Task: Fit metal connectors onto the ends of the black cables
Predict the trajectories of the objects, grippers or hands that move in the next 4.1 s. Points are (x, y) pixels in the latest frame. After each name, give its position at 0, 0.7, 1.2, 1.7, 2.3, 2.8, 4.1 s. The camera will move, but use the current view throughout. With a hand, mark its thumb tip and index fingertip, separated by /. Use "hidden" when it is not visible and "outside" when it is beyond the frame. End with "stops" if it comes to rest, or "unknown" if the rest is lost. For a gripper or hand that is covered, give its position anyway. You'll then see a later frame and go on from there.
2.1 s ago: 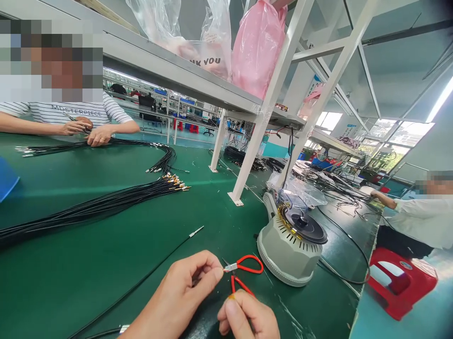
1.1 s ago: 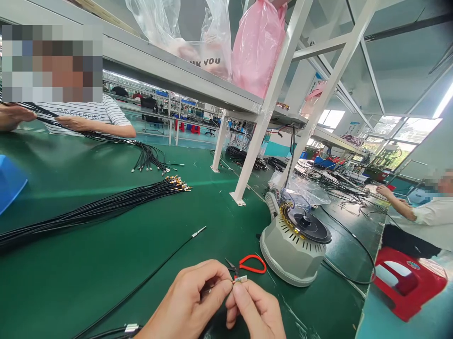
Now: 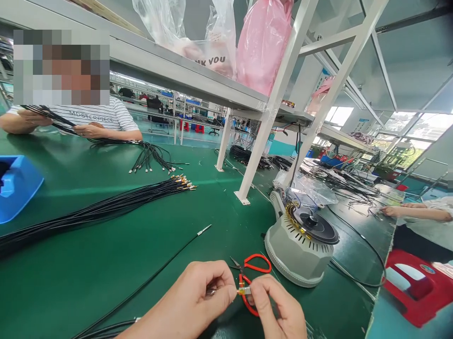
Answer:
black cable with metal connector: (242, 291) (245, 292) (245, 291) (240, 301) (244, 299) (244, 295) (245, 293)
left hand: (236, 285)/(227, 306) (250, 296)/(241, 300) (246, 291)/(237, 299) (246, 292)/(238, 302) (250, 300)/(241, 302) (247, 293)/(240, 302) (241, 294)/(246, 299)
right hand: (255, 283)/(248, 301) (253, 287)/(247, 305) (252, 285)/(246, 306) (251, 294)/(244, 310) (253, 293)/(248, 310) (252, 288)/(246, 306) (249, 284)/(247, 311)

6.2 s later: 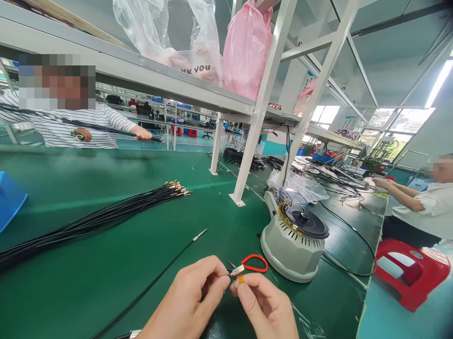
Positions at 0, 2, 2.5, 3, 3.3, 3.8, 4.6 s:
black cable with metal connector: (236, 271) (240, 295) (239, 291) (239, 297) (234, 309) (203, 309) (243, 299)
left hand: (229, 271)/(223, 293) (234, 289)/(221, 310) (243, 294)/(238, 308) (233, 312)/(236, 321) (225, 297)/(215, 294) (173, 321)/(169, 332) (244, 298)/(239, 332)

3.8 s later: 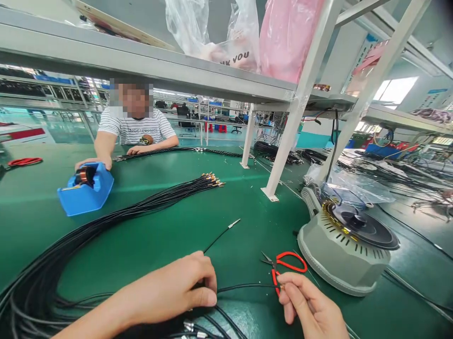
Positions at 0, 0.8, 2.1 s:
black cable with metal connector: (241, 286) (280, 288) (281, 303)
left hand: (216, 289)/(213, 296) (282, 287)/(276, 317) (287, 304)/(279, 326)

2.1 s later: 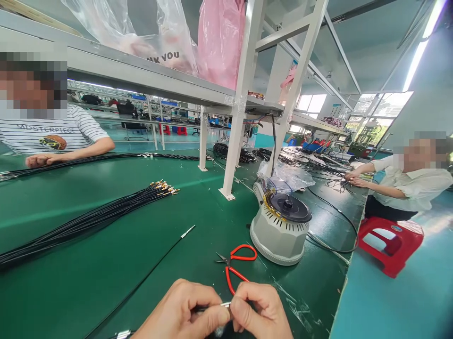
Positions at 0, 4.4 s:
left hand: (229, 304)/(224, 331) (205, 288)/(200, 297)
right hand: (229, 298)/(229, 330) (215, 284)/(204, 292)

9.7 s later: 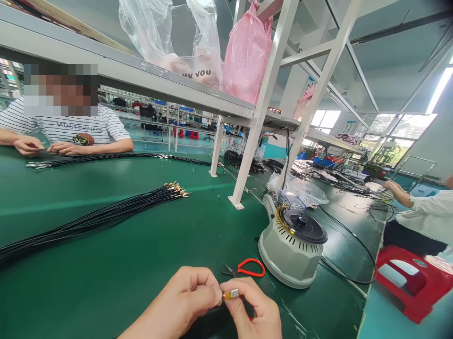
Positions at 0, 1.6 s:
left hand: (225, 291)/(213, 304) (231, 295)/(222, 296)

